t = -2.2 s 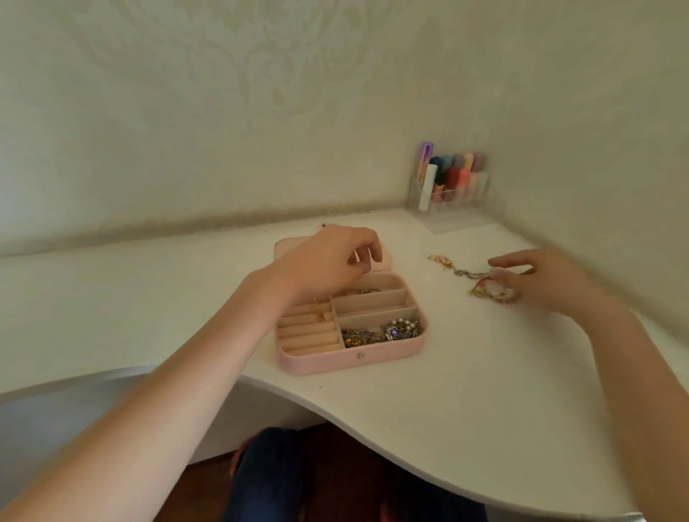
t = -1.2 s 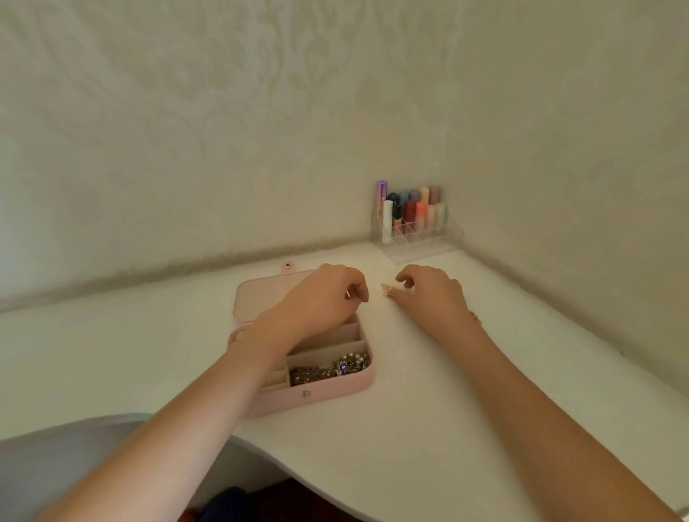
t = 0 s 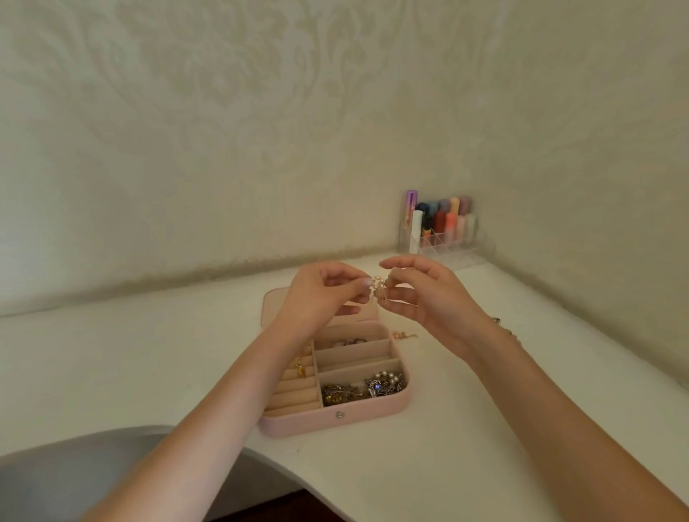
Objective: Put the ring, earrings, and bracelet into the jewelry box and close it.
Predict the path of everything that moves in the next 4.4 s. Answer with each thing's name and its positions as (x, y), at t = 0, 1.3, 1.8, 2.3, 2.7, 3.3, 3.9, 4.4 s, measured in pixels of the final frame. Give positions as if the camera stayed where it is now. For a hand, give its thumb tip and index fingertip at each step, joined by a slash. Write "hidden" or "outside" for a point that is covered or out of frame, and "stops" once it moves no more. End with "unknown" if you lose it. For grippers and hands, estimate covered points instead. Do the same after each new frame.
gold flower earring: (377, 284) (336, 310) (330, 318) (294, 350) (280, 361) (282, 364) (274, 370) (276, 370)
left hand: (370, 282)/(371, 281) (332, 304)/(328, 301) (318, 310)/(318, 308) (275, 342)/(274, 341) (262, 352)/(266, 353) (269, 356)/(271, 355) (273, 364)/(275, 358) (267, 361)/(271, 349)
right hand: (388, 274)/(378, 266) (342, 311)/(345, 304) (335, 330)/(332, 314) (309, 350)/(292, 349) (302, 356)/(282, 356) (301, 359)/(281, 362) (286, 382)/(261, 367) (472, 271)/(470, 269)

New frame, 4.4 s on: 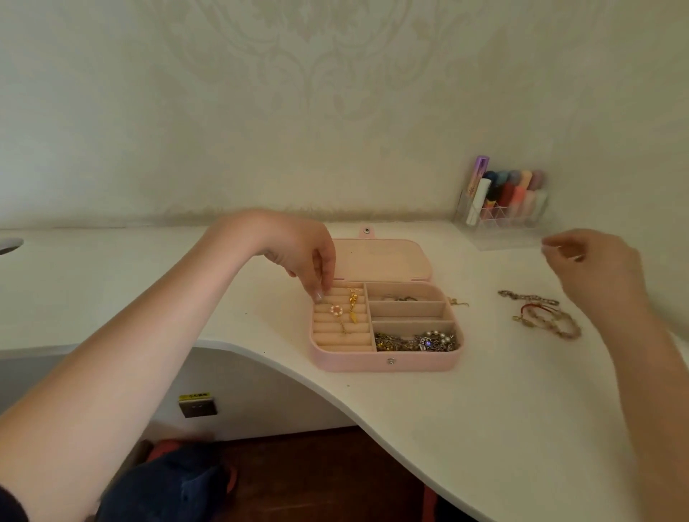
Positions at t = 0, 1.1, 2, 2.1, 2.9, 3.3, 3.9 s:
gold flower earring: (455, 301) (447, 274) (403, 251) (408, 250) (428, 260) (423, 262) (423, 266)
left hand: (324, 303)/(328, 292) (373, 266)/(383, 259) (411, 265)/(414, 242) (415, 263)/(416, 240) (416, 271)/(421, 254) (407, 265)/(414, 254) (403, 275)/(410, 264)
right hand: (544, 248)/(540, 245) (450, 274)/(451, 278) (443, 273)/(437, 259) (445, 262)/(435, 253) (432, 252)/(429, 269) (430, 260)/(432, 257) (425, 259)/(422, 253)

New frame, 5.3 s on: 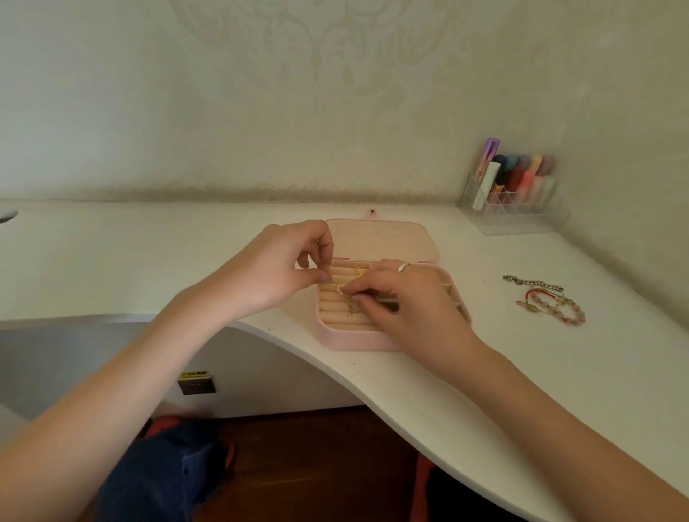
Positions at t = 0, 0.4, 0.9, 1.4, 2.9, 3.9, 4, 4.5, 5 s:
gold flower earring: (338, 287) (338, 287) (337, 286) (336, 288) (342, 304) (331, 302) stops
left hand: (326, 278)/(328, 264) (326, 279)/(330, 266) (326, 279)/(331, 267) (326, 279)/(331, 270) (327, 286)/(335, 280) (329, 292)/(333, 273) (334, 290)/(334, 273) (325, 291)/(323, 272) (313, 288)/(331, 269)
right hand: (356, 295)/(341, 288) (352, 296)/(337, 289) (351, 296)/(337, 289) (351, 298)/(336, 291) (347, 314)/(330, 298) (501, 225)/(495, 213) (500, 228)/(493, 215) (492, 227)/(486, 214) (487, 230)/(481, 218)

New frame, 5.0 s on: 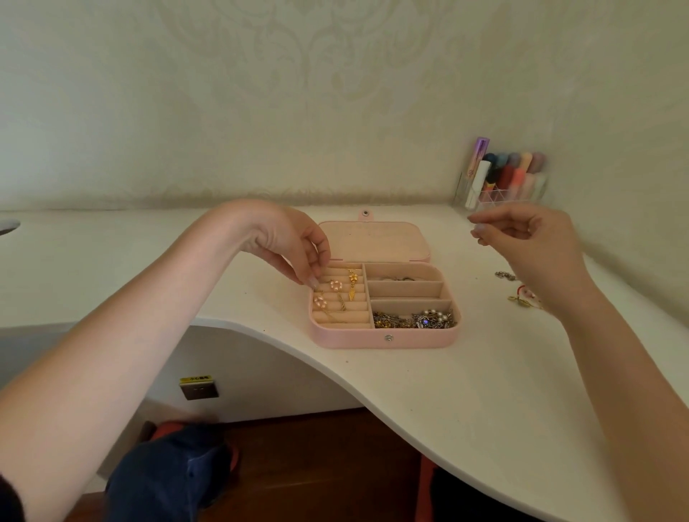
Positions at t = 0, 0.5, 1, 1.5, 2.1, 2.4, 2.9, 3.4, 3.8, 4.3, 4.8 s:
silver rhinestone chain bracelet: (508, 277) (508, 277) (468, 270) (428, 263) (405, 279) (411, 291) stops
red string bracelet: (523, 295) (523, 295) (523, 295) (523, 295) (523, 295) (523, 295) (530, 294) (526, 280) (457, 241) (415, 270) (416, 290)
left hand: (307, 289)/(324, 270) (322, 275)/(332, 253) (342, 257)/(355, 245) (418, 251)/(420, 240) (369, 279)/(386, 279) (383, 284)/(397, 291) (393, 287)/(391, 292) (392, 284)/(393, 294) (462, 255)/(451, 253) (386, 271)/(385, 275) (388, 281)/(389, 287)
right hand: (475, 227)/(469, 216) (523, 256)/(527, 248) (505, 268)/(500, 273) (438, 232)/(439, 232) (432, 274)/(424, 267) (432, 286)/(420, 279) (521, 287)/(532, 281) (512, 264)/(520, 264) (453, 229)/(461, 233) (433, 274)/(439, 271) (422, 280)/(431, 281)

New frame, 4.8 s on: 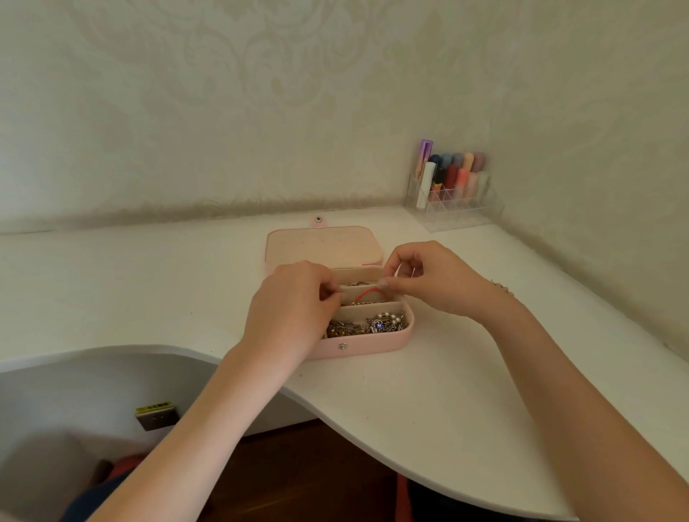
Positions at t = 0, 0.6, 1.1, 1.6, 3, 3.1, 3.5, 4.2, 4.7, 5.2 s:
pink jewelry box: (338, 305) (338, 305) (338, 305) (338, 305) (337, 303) (337, 298) (348, 277) (335, 275) (334, 261) (364, 215)
pink beaded bracelet: (503, 290) (471, 287) (382, 249) (365, 284) (355, 303) (355, 303) hidden hidden hidden hidden
left hand: (340, 288)/(342, 294) (338, 287)/(343, 293) (386, 268)/(381, 280) (343, 281)/(339, 282) (270, 262)/(259, 219) (264, 254)/(260, 217) (267, 251)/(279, 228) (322, 306)/(291, 227) (329, 295)/(284, 226) (358, 239)/(320, 192)
right hand: (375, 283)/(384, 283) (452, 275)/(469, 291) (395, 228)/(396, 235) (381, 278)/(391, 283) (382, 244)/(390, 219) (389, 246)/(400, 220) (425, 270)/(375, 237) (337, 315)/(333, 241) (339, 289)/(328, 239) (390, 236)/(369, 199)

